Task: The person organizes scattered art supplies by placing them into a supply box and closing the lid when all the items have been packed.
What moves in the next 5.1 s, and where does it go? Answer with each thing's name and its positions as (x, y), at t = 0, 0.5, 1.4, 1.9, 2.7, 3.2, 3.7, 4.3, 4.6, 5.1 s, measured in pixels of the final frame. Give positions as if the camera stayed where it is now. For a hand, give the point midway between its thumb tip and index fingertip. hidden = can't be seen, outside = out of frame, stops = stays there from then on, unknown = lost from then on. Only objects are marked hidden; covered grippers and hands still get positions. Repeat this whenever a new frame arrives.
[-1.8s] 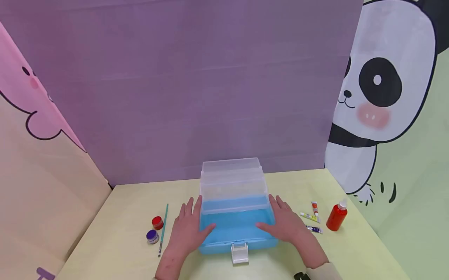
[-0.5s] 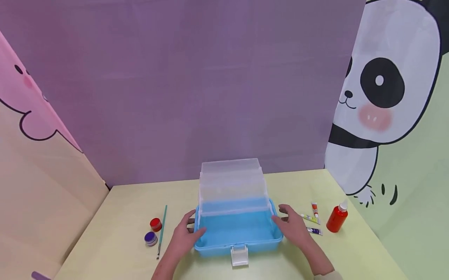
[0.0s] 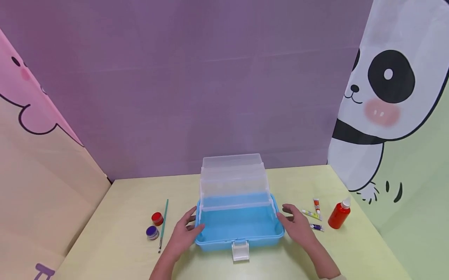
red paint bottle: (339, 215) (339, 215) hidden hidden (337, 215) (336, 212) (328, 198) (312, 192) (297, 192) (275, 195)
right hand: (272, 207) (282, 212) (312, 211) (323, 210) (324, 206) (330, 208) (326, 197) (308, 193) (294, 192) (271, 195)

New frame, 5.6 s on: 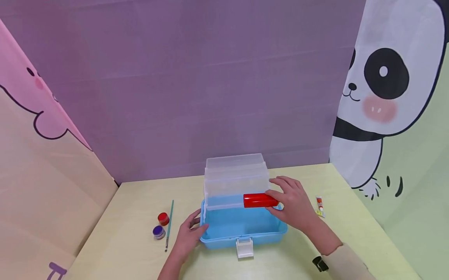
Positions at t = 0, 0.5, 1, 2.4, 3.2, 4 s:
red paint bottle: (262, 201) (253, 211) (250, 217) (247, 219) (245, 229) (245, 229)
right hand: (259, 201) (250, 211) (246, 217) (244, 217) (262, 203) (284, 210)

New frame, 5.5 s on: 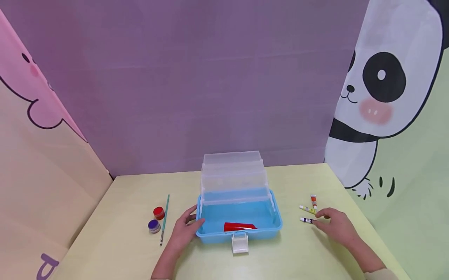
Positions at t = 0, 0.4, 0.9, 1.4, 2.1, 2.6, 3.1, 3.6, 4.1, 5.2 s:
dark purple paint tube: (309, 221) (310, 221) (310, 220) (309, 221) (307, 219) (304, 216) (300, 210) (294, 204) (289, 201) (277, 193)
right hand: (306, 217) (307, 220) (306, 221) (305, 224) (304, 222) (301, 217) (296, 212) (290, 206) (284, 202) (273, 195)

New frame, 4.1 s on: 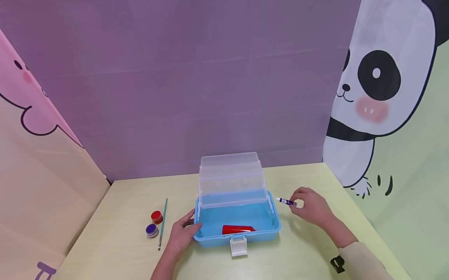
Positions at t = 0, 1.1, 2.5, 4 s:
dark purple paint tube: (287, 202) (274, 194) (260, 192) (251, 190)
right hand: (283, 203) (271, 196) (257, 194) (248, 192)

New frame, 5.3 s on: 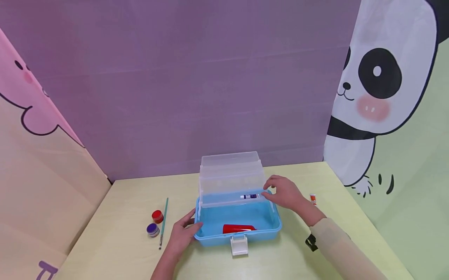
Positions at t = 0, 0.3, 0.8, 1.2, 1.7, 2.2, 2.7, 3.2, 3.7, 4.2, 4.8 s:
right hand: (256, 192) (261, 191) (270, 195) (277, 197) (285, 201) (292, 204) (298, 206) (300, 206) (303, 206) (303, 209) (303, 211)

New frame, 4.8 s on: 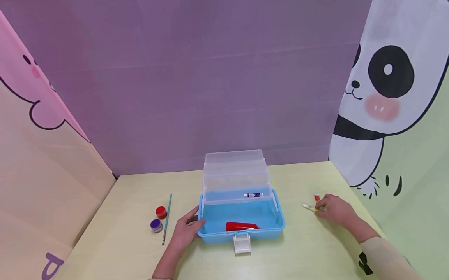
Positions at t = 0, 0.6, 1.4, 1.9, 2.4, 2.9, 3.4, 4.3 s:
yellow paint tube: (311, 208) (312, 209) (310, 206) (306, 203) (301, 200) (297, 197) (297, 196) (289, 192)
right hand: (307, 211) (307, 211) (305, 207) (300, 203) (296, 201) (292, 199) (292, 197) (285, 193)

